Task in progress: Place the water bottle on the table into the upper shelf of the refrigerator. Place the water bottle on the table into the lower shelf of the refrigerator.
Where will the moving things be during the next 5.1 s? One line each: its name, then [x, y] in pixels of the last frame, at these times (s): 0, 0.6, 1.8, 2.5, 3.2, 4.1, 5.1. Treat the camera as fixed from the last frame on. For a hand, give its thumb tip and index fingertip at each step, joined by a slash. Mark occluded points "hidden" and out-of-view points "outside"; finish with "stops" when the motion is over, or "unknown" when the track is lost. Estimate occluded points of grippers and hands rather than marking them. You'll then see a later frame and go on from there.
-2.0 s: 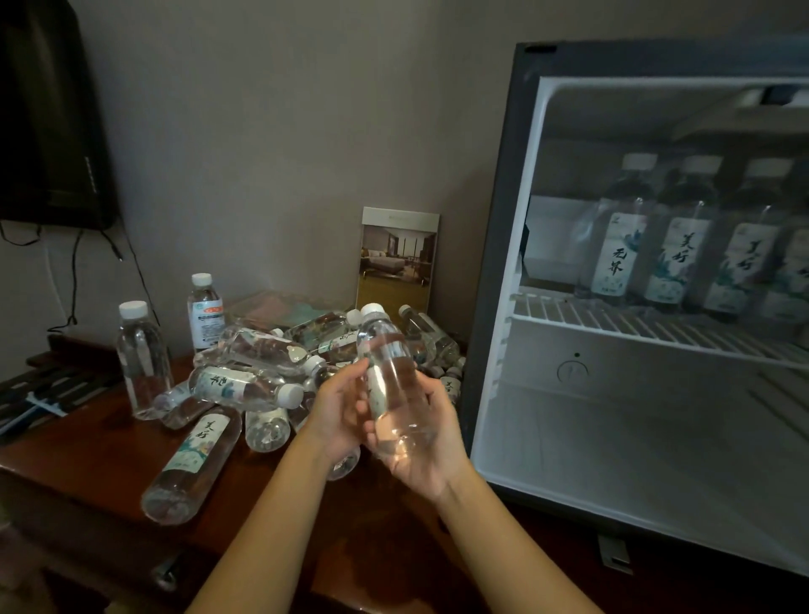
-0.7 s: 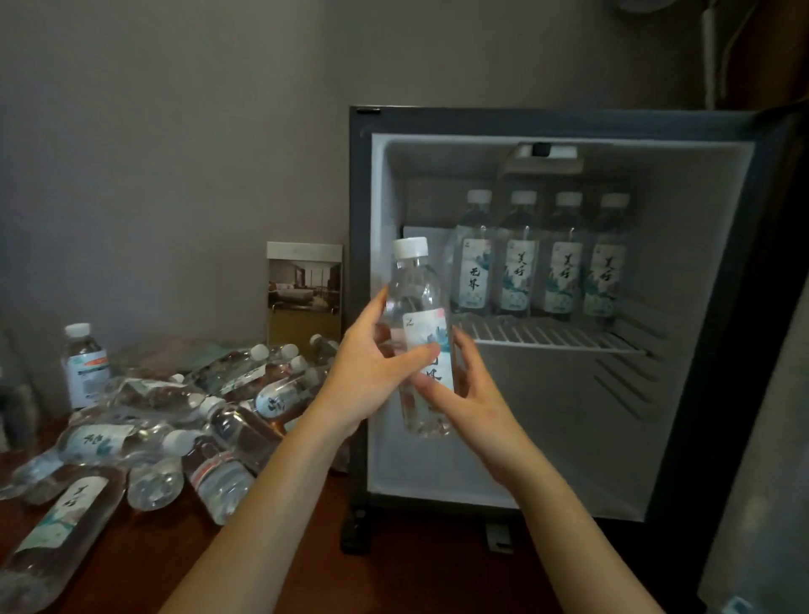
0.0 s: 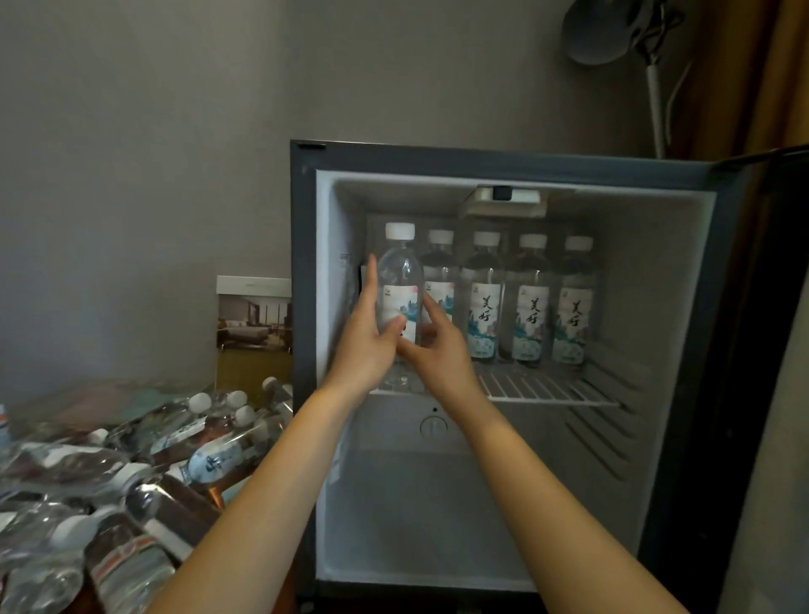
clear water bottle with white cap: [171, 511] [171, 511] [171, 511] [162, 507] [164, 543] [301, 581] [507, 478]
left hand: [403, 316]/[369, 252] [389, 334]/[364, 286] [157, 567]/[169, 524] [143, 582]/[127, 556] [142, 534]/[174, 541] [306, 559]/[311, 516] [517, 481]/[502, 442]
right hand: [391, 335]/[410, 287] [406, 348]/[399, 347] [297, 564]/[269, 570] [170, 558]/[204, 497] [205, 534]/[148, 560] outside/[289, 554] [487, 502]/[505, 456]

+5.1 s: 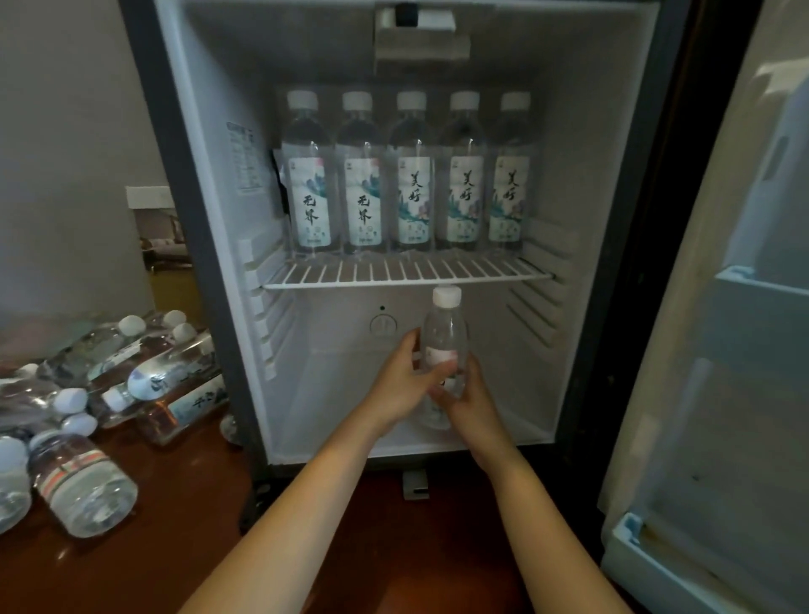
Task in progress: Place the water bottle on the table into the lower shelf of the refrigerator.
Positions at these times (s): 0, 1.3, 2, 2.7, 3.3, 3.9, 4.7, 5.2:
clear water bottle with white cap: [444, 357] [484, 325] stops
clear water bottle with white cap: [76, 479] [76, 479] [76, 479] [71, 486] [110, 485] [100, 459] [319, 417] [416, 358]
left hand: [454, 359]/[441, 327] [471, 351]/[471, 324] [302, 446]/[317, 421] [51, 516]/[53, 481] [73, 480]/[103, 473] [101, 435]/[129, 429] [329, 435]/[315, 387] [424, 385]/[416, 337]
right hand: [427, 381]/[445, 340] [477, 348]/[485, 338] [365, 399]/[355, 404] [83, 487]/[109, 461] [112, 474]/[119, 477] [127, 464]/[113, 493] [316, 472]/[320, 427] [399, 400]/[412, 355]

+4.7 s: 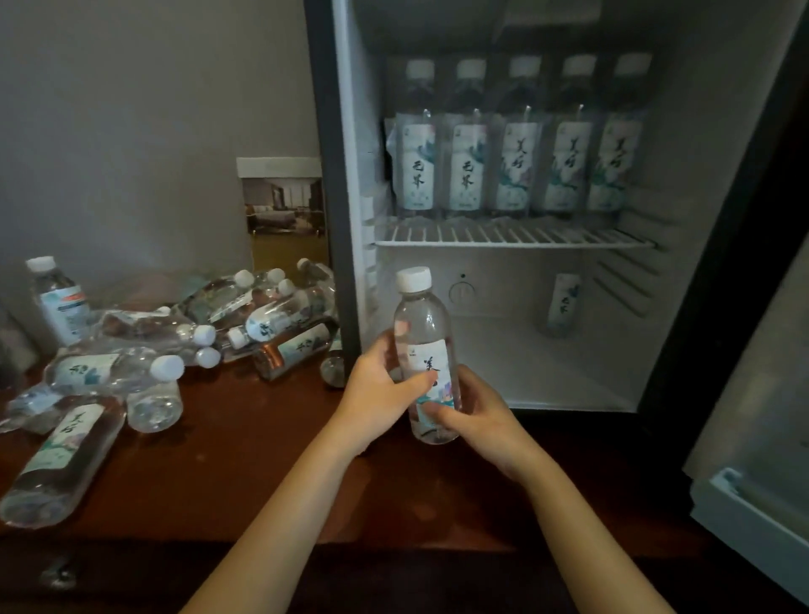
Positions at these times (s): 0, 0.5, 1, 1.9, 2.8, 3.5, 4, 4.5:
clear water bottle with white cap: [425, 358] [509, 317] [531, 307] [531, 287] [530, 294] stops
clear water bottle with white cap: [110, 371] [110, 371] [110, 371] [110, 371] [110, 371] [110, 371] [110, 371] [149, 366]
left hand: [431, 376]/[423, 332] [514, 344]/[510, 298] [545, 317]/[529, 280] [527, 296]/[523, 263] [493, 327]/[495, 309] [263, 387]/[276, 375] [114, 408]/[105, 379] [137, 404]/[102, 369]
right hand: [421, 405]/[423, 369] [489, 355]/[501, 316] [514, 328]/[529, 298] [527, 310]/[527, 315] [519, 324]/[516, 334] [321, 375]/[321, 401] [163, 377]/[186, 353] [166, 355]/[181, 364]

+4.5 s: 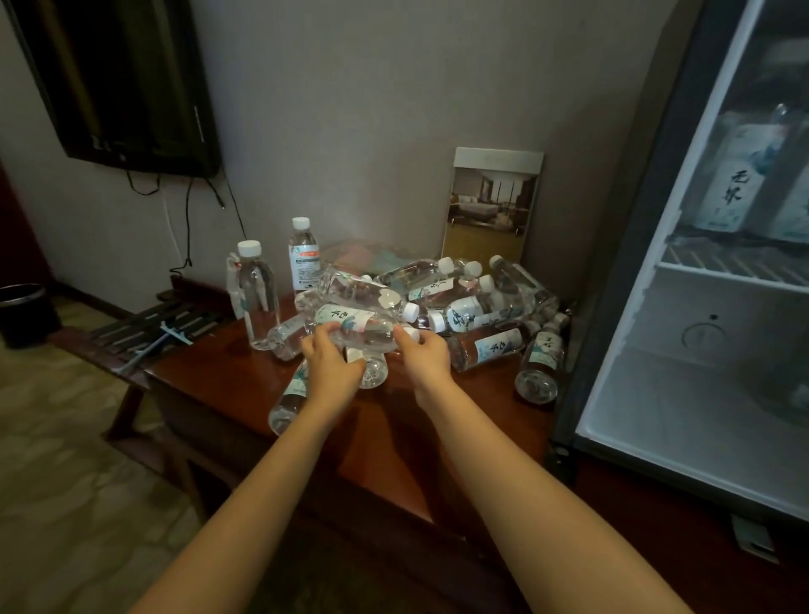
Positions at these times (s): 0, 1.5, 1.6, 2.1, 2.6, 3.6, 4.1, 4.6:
clear water bottle with white cap: [363, 328] [653, 438] [678, 439] [748, 376] [756, 357] [753, 349] [760, 350] [764, 349]
left hand: [358, 361]/[342, 324] [716, 517]/[671, 456] [732, 498]/[692, 447] [782, 411]/[758, 379] [768, 390]/[755, 338] [755, 382]/[733, 321] [756, 396]/[761, 327] [584, 402]/[603, 389]
right hand: [392, 326]/[396, 335] [747, 383]/[705, 388] [769, 396]/[724, 396] [780, 389]/[769, 370] [779, 384]/[794, 349] outside outside/[799, 372] [633, 416]/[610, 406]

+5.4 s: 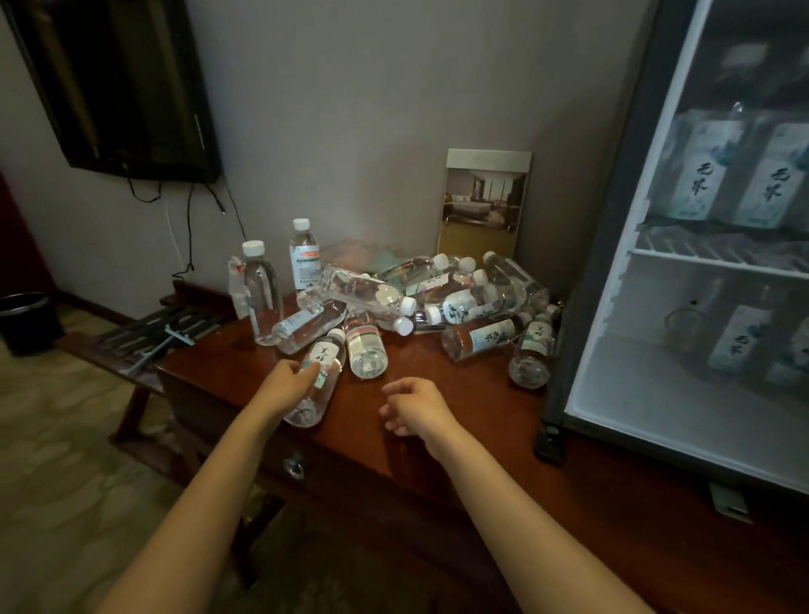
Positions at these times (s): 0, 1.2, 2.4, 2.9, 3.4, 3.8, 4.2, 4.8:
clear water bottle with white cap: [317, 376] [462, 368] [707, 339] [690, 318] stops
left hand: [318, 362]/[302, 371] [479, 423]/[465, 369] [710, 388]/[691, 338] [695, 351]/[672, 321] [694, 363]/[672, 337] [679, 382]/[667, 341] [488, 391]/[501, 388] [341, 374]/[319, 350]
right hand: [397, 402]/[380, 394] [455, 384]/[479, 321] [699, 357]/[709, 326] [694, 342]/[681, 338] [700, 353]/[689, 329] [690, 377]/[672, 359] [570, 400]/[552, 397] [386, 367]/[393, 356]

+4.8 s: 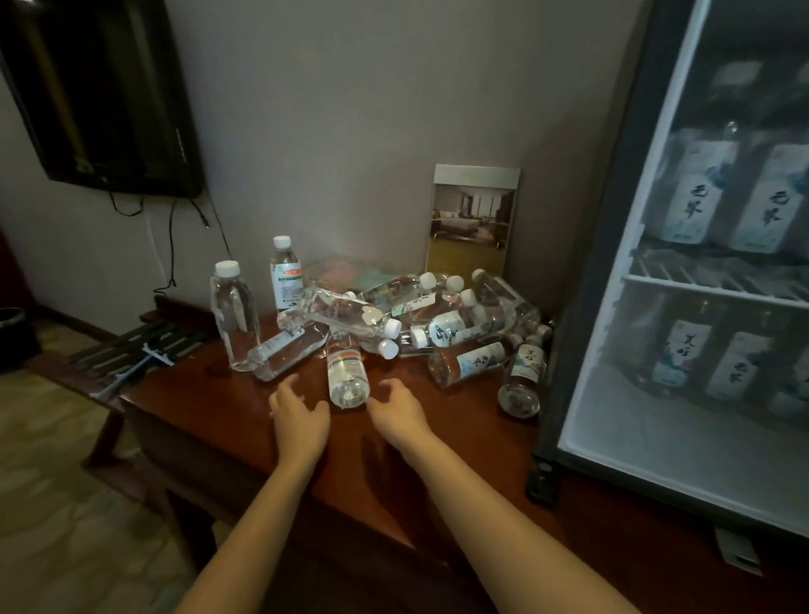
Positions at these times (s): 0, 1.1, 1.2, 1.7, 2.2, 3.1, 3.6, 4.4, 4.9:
clear water bottle with white cap: [346, 371] [372, 407] [381, 411] [427, 391] [476, 389] [685, 377] [647, 348] [624, 329] [628, 328]
left hand: [319, 404]/[296, 377] [320, 401]/[320, 377] [324, 401]/[320, 378] [384, 370]/[389, 372] [474, 369]/[440, 340] [720, 414]/[674, 328] [669, 363]/[652, 301] [634, 345]/[612, 307] [634, 341]/[610, 320]
right hand: [367, 397]/[375, 383] [385, 403]/[388, 401] [397, 402]/[399, 407] [465, 395]/[430, 409] [499, 419]/[472, 409] [666, 431]/[674, 385] [643, 379]/[650, 346] [648, 373]/[643, 342] [645, 367]/[634, 339]

